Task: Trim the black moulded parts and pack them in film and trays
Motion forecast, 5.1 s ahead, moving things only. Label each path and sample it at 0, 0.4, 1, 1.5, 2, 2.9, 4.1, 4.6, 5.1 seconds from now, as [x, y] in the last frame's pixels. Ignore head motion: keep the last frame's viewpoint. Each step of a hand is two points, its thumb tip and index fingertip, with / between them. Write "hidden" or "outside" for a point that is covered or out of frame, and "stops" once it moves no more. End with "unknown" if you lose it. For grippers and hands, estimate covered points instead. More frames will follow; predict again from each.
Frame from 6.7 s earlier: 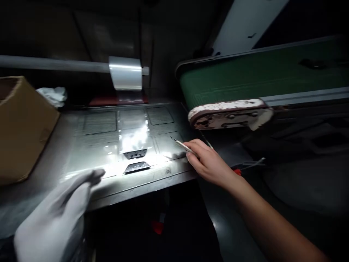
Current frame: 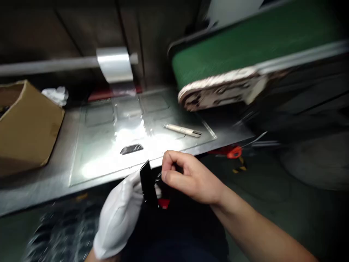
white utility knife: [183, 130] [183, 130] [183, 130] [183, 130] [183, 130] [183, 130] [183, 130] [183, 130] [169, 139]
black moulded part: [148, 185] [147, 208] [153, 203] [156, 202] [154, 188] [152, 211] hidden hidden [139, 197]
left hand: [128, 179]/[147, 172] [138, 195]/[155, 187] [150, 197]/[163, 189] [150, 190]/[164, 189] [141, 190]/[161, 196] [148, 210]/[156, 199] unknown
right hand: [164, 179]/[169, 179] [158, 201]/[162, 202] [162, 199]/[162, 202] [161, 193]/[166, 203] [162, 189]/[160, 189] [162, 205]/[158, 195] [25, 173]/outside [108, 145]/[102, 139] [173, 141]/[164, 136]

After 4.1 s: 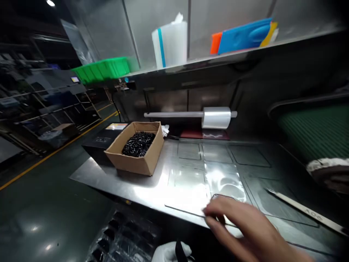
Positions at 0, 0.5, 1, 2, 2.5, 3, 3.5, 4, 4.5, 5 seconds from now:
white utility knife: [308, 212] [308, 212] [291, 221] outside outside outside outside outside outside outside
right hand: [193, 197]/[184, 189] [217, 192]/[210, 183] [312, 233]/[285, 213] outside outside outside outside outside outside outside

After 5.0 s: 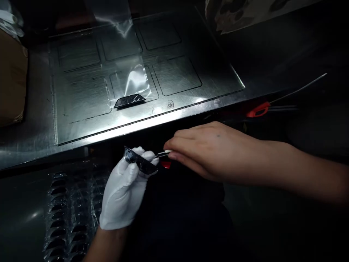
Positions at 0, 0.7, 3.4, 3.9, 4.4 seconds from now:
white utility knife: [166, 153] [168, 163] hidden [216, 71] [216, 71]
black moulded part: [140, 161] [141, 161] hidden hidden [185, 162]
left hand: [135, 159]/[139, 149] [143, 158]/[143, 148] unknown
right hand: [171, 154]/[169, 152] [183, 162]/[185, 165] unknown

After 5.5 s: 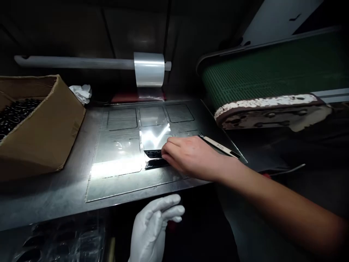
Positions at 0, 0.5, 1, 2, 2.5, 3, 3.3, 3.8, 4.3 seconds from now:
white utility knife: [220, 147] [220, 147] [218, 141] [200, 151] [196, 142] [202, 142] stops
black moulded part: [157, 164] [157, 164] [157, 164] [157, 164] [158, 163] [152, 247] [128, 243] outside outside
left hand: [156, 208]/[169, 197] [163, 203]/[175, 202] [130, 174]/[126, 168] [146, 159]/[147, 157] [150, 163]/[158, 164] [154, 232]/[156, 227] [131, 256]/[131, 248] outside outside
right hand: [165, 155]/[168, 155] [175, 149]/[174, 149] [222, 147]/[215, 143] [211, 150]/[201, 146] [210, 147]/[205, 139] [160, 237]/[157, 230] [133, 257]/[136, 249] [133, 258]/[132, 250] [167, 214]/[166, 212]

